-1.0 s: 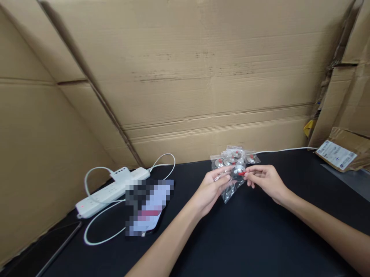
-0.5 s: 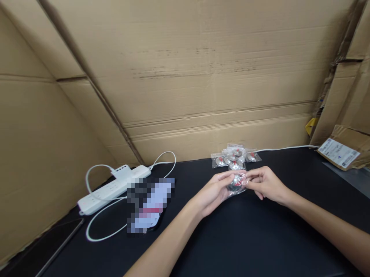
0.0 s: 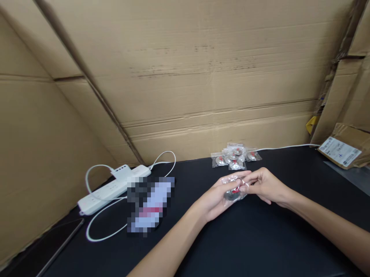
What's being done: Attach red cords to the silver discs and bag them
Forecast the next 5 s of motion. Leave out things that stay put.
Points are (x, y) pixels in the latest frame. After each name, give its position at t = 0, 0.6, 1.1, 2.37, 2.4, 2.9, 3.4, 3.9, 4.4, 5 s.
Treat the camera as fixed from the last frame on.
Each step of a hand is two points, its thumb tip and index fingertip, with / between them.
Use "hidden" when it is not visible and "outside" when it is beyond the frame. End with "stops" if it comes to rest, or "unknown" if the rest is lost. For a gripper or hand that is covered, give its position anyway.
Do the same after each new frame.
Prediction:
clear bag with silver discs and red cord: (234, 190) (231, 183) (230, 179) (242, 183) (242, 183) (240, 186) (243, 188) (245, 193) (244, 196) (241, 196)
left hand: (244, 181)/(250, 173) (235, 176)/(243, 164) (232, 171)/(239, 160) (235, 171)/(236, 166) (235, 171)/(236, 165) (234, 174)/(235, 176) (236, 177)/(237, 174) (243, 182)/(244, 186) (242, 183)/(239, 195) (238, 183)/(237, 194)
right hand: (239, 189)/(238, 191) (250, 164)/(249, 167) (243, 176)/(244, 178) (248, 168)/(245, 168) (248, 168)/(245, 167) (248, 170)/(244, 172) (244, 176)/(245, 171) (242, 181)/(244, 182) (242, 181)/(244, 183) (246, 179)/(247, 181)

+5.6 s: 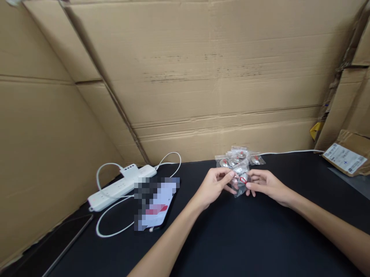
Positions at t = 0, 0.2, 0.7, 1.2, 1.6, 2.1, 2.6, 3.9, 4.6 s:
clear bag with silver discs and red cord: (240, 180) (246, 170) (286, 158) (289, 159) stops
clear plastic zip bag: (257, 160) (257, 160) (257, 160) (257, 160) (259, 170) (258, 178) (239, 179) (243, 173) (240, 175)
left hand: (238, 173)/(239, 179) (238, 172)/(238, 170) (240, 176)/(239, 180) (240, 178)/(240, 184) (240, 179)/(240, 184) (240, 179)/(240, 185) (246, 182)/(244, 180) (236, 169)/(237, 174) (238, 171)/(236, 174)
right hand: (247, 185)/(245, 183) (253, 174)/(252, 175) (289, 159)/(292, 161) (263, 169)/(262, 156) (262, 168)/(261, 169) (259, 174)/(255, 171) (249, 170)/(249, 174) (250, 175)/(246, 173) (247, 177)/(246, 176)

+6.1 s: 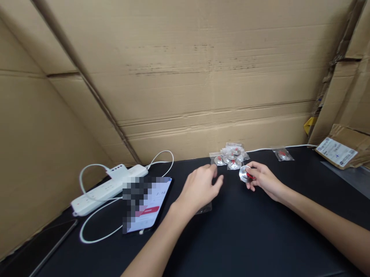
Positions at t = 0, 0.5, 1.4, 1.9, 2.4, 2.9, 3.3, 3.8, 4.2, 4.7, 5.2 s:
silver disc: (245, 174) (244, 182) (224, 178) (233, 179) (232, 181) (231, 182) (228, 183) (230, 187) (233, 187) stops
silver disc: (246, 175) (244, 183) (251, 182) (253, 182) (253, 182) (253, 182) (253, 182) (251, 181) (249, 180) (248, 180) (239, 180)
red cord: (250, 176) (241, 186) (237, 181) (235, 178) (239, 178) (244, 178) (248, 164) (250, 172) (247, 179) (242, 175) (246, 171)
left hand: (221, 179)/(218, 181) (243, 192)/(244, 174) (230, 174)/(231, 182) (236, 168)/(243, 181) (242, 178)/(247, 185) (231, 177)/(232, 187) (226, 180)/(229, 180) (230, 184)/(231, 183) (240, 185)/(239, 178) (239, 185)/(244, 179) (232, 183)/(237, 180)
right hand: (244, 168)/(247, 172) (238, 176)/(243, 178) (247, 174)/(248, 178) (242, 182)/(233, 177) (242, 184)/(238, 185) (248, 180)/(249, 180) (254, 169)/(249, 174) (253, 183)/(251, 186) (249, 183)/(249, 185) (246, 184)/(243, 185) (245, 171)/(244, 173)

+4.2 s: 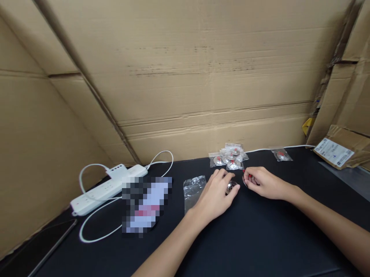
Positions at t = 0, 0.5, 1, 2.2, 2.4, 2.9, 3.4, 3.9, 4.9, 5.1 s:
silver disc: (231, 187) (231, 188) (233, 189) (233, 189) (233, 189) (231, 187) (228, 187) (226, 178) (225, 175) (226, 174)
silver disc: (247, 180) (246, 180) (237, 180) (239, 179) (243, 178) (245, 181) stops
red cord: (245, 178) (241, 175) (244, 171) (252, 174) (253, 173) (252, 171) (250, 169) (248, 167) stops
left hand: (238, 185)/(238, 178) (237, 185)/(242, 179) (231, 183)/(236, 180) (232, 179)/(237, 179) (230, 178)/(233, 176) (231, 184)/(232, 183) (227, 184)/(228, 185) (226, 174)/(228, 176) (228, 176)/(229, 172) (229, 176)/(230, 173)
right hand: (247, 182)/(248, 185) (245, 184)/(242, 185) (244, 171)/(243, 173) (240, 174)/(243, 181) (245, 173)/(248, 181) (246, 179)/(251, 181) (256, 169)/(250, 172) (249, 167)/(245, 168) stops

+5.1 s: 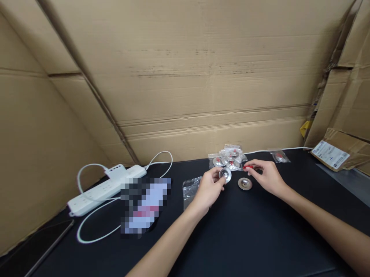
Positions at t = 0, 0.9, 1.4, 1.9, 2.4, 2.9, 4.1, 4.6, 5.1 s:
silver disc: (225, 175) (236, 177) (238, 177) (240, 177) (239, 175) (240, 176) (237, 178) stops
red cord: (247, 167) (247, 172) (243, 175) (244, 173) (244, 175) stops
left hand: (228, 178)/(229, 174) (239, 180)/(241, 175) (241, 180)/(244, 176) (241, 179)/(246, 172) (241, 178)/(246, 171) (240, 178)/(246, 170) (238, 179)/(240, 174) (239, 181)/(239, 177) (237, 182)/(246, 177)
right hand: (247, 168)/(244, 168) (244, 171)/(244, 176) (242, 177)/(240, 179) (243, 175)/(241, 178) (242, 177)/(240, 180) (243, 176)/(241, 179) (239, 178)/(239, 180) (237, 179)/(239, 182) (235, 180)/(240, 184)

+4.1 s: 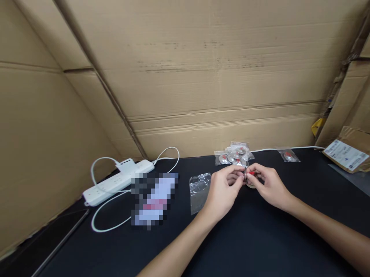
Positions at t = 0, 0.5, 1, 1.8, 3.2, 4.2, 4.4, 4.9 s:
left hand: (246, 176)/(248, 171) (247, 178)/(247, 174) (246, 179)/(255, 174) (245, 177)/(243, 173) (251, 180)/(250, 162) (250, 185)/(254, 166) (252, 184)/(254, 165) (247, 171)/(246, 172)

